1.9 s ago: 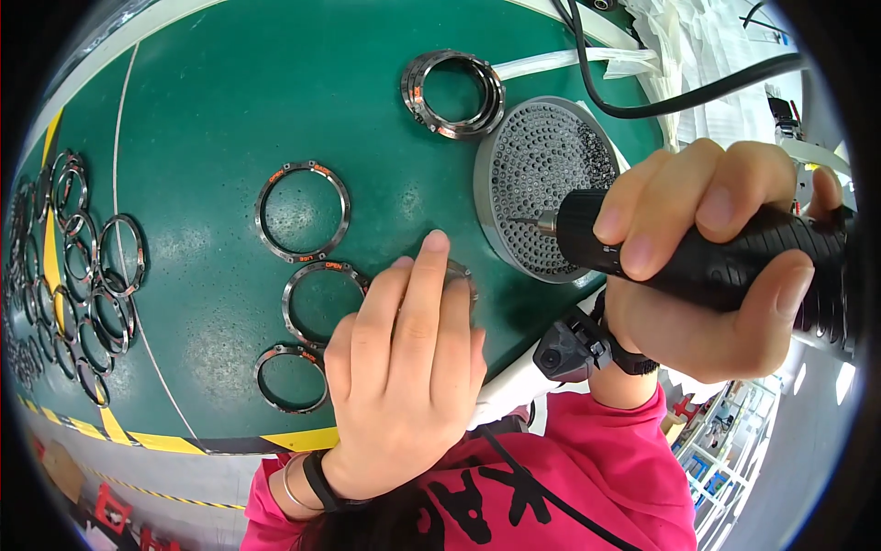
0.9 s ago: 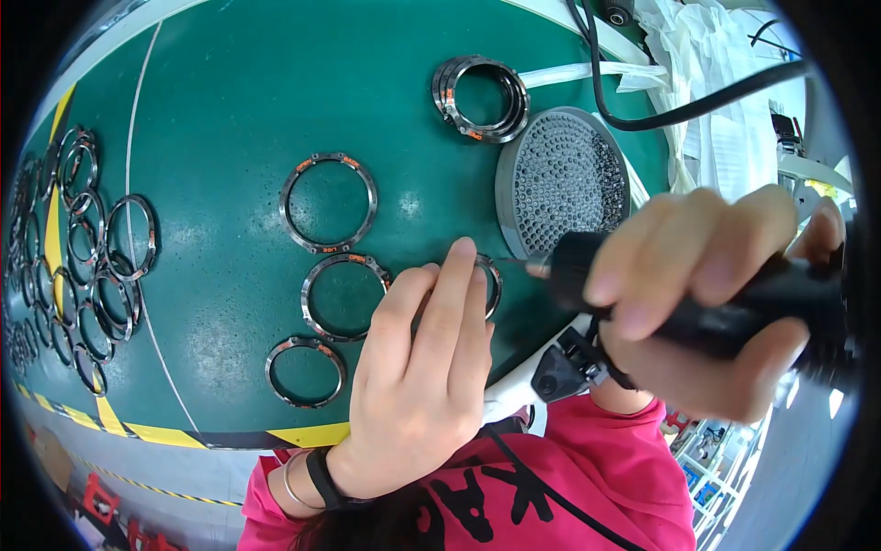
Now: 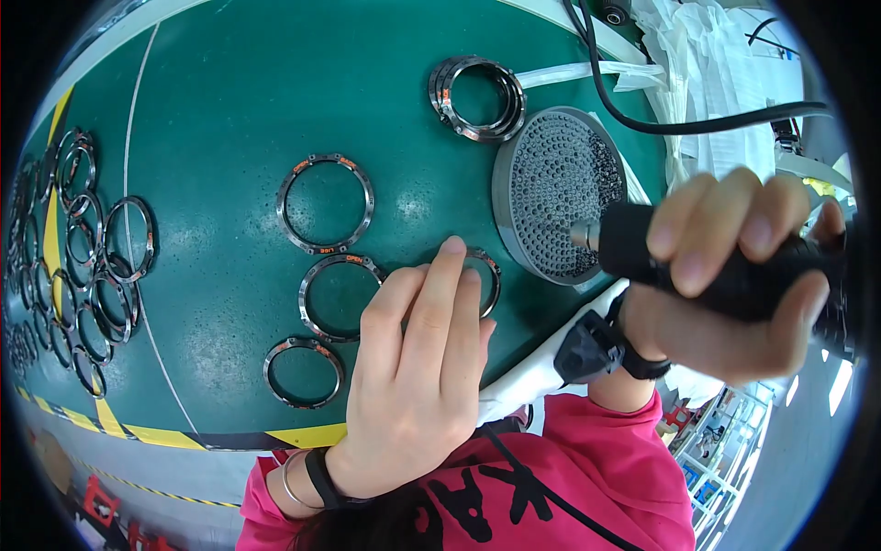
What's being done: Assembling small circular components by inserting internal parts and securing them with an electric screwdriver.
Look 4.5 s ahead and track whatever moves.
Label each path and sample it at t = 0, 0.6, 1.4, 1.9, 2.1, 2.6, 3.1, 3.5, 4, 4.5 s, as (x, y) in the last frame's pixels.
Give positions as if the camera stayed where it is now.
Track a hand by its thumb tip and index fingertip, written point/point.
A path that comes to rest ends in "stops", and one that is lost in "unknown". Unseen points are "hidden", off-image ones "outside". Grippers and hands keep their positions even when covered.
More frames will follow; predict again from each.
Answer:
black electric screwdriver: (723, 269) (703, 332) (696, 335) (698, 329) (687, 333) (711, 271) (705, 269) (690, 312) (678, 333) (682, 301)
black metal ring with orange marks: (458, 287) (467, 285) (459, 280) (462, 281) (459, 282) (432, 200) (432, 192) stops
black metal ring with orange marks: (325, 202) (325, 202) (325, 202) (325, 202) (325, 202) (325, 202) (414, 307) (462, 291) (466, 294) (459, 290)
black metal ring with orange marks: (343, 296) (343, 296) (343, 296) (343, 296) (343, 296) (343, 296) (325, 348) stops
left hand: (464, 325)/(458, 282) (470, 330)/(467, 280) (464, 323)/(459, 277) (468, 326)/(463, 278) (465, 326)/(459, 279) (422, 284)/(415, 188) (419, 338)/(403, 317) (451, 331)/(449, 326) (463, 339)/(461, 332) (450, 330)/(454, 311)

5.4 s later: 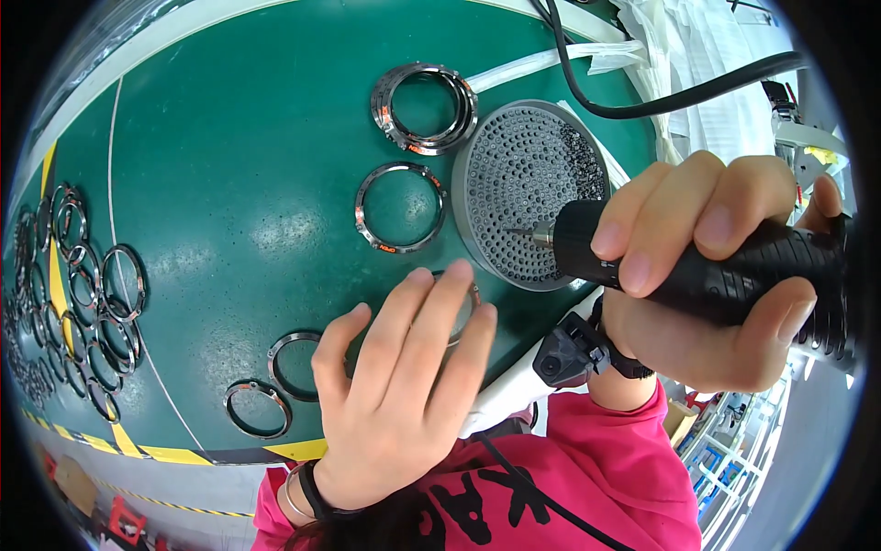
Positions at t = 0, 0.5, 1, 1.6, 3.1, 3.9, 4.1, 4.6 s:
black electric screwdriver: (695, 267) (702, 276) (653, 359) (687, 338) (691, 340) (663, 357) (708, 307) (677, 301)
left hand: (455, 350)/(465, 326) (450, 346)/(456, 314) (450, 351)/(453, 318) (447, 355)/(457, 326) (442, 353)/(445, 321) (448, 355)/(444, 316) (461, 356)/(425, 322) (419, 347)/(434, 319)

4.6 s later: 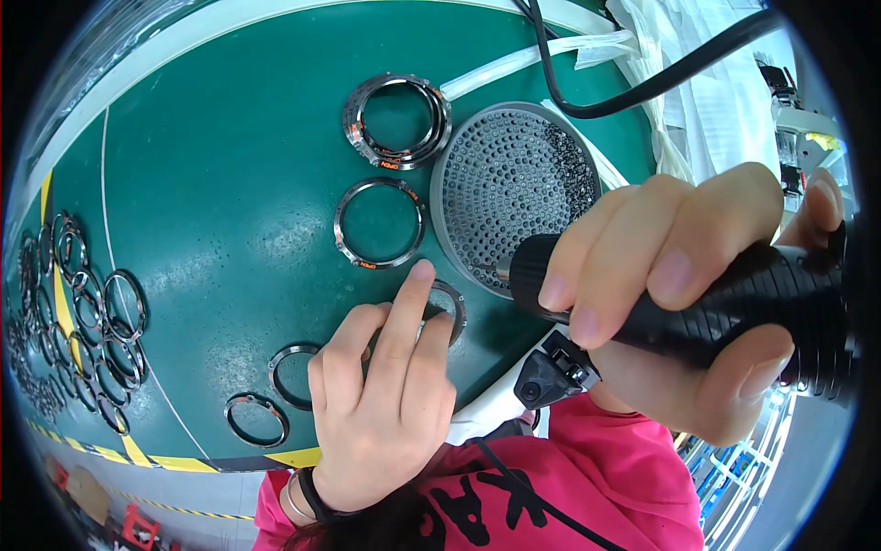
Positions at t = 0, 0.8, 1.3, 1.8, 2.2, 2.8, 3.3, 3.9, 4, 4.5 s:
black electric screwdriver: (674, 303) (664, 347) (661, 350) (656, 299) (690, 326) (682, 325) (705, 283) (696, 270) (692, 271) (672, 301)
black metal ring with orange marks: (428, 315) (435, 314) (438, 310) (430, 310) (429, 306) (423, 309) (405, 310) (405, 310) (405, 310) (413, 309)
left hand: (418, 352)/(431, 324) (431, 348)/(432, 320) (436, 347)/(430, 319) (431, 354)/(430, 320) (432, 350)/(424, 320) (434, 342)/(423, 309) (462, 349)/(458, 340) (426, 370)/(423, 364) (422, 360)/(417, 347) (426, 352)/(419, 323)

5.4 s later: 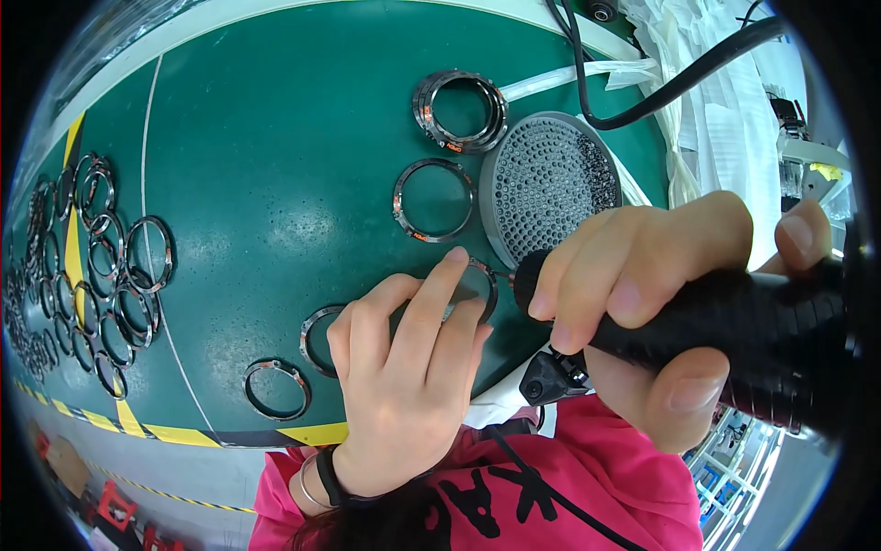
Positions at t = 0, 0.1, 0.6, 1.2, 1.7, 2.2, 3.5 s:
black electric screwdriver: (681, 324) (679, 317) (733, 256) (743, 254) (736, 246) (728, 247) (734, 268)
black metal ring with orange marks: (460, 293) (455, 294) (387, 201) stops
black metal ring with orange marks: hidden hidden (402, 380) (447, 306) (452, 300) (448, 302) (464, 301)
left hand: (460, 336)/(458, 306) (461, 336)/(458, 309) (400, 313)/(376, 260) (442, 354)/(446, 327) (451, 339)/(447, 311) (455, 345)/(447, 315) (465, 344)/(459, 318)
right hand: (728, 379)/(757, 122) (753, 320)/(758, 111) (784, 283)/(791, 132) (757, 272)/(757, 107) (755, 276)/(746, 114) (771, 302)/(759, 116) (788, 326)/(802, 151)

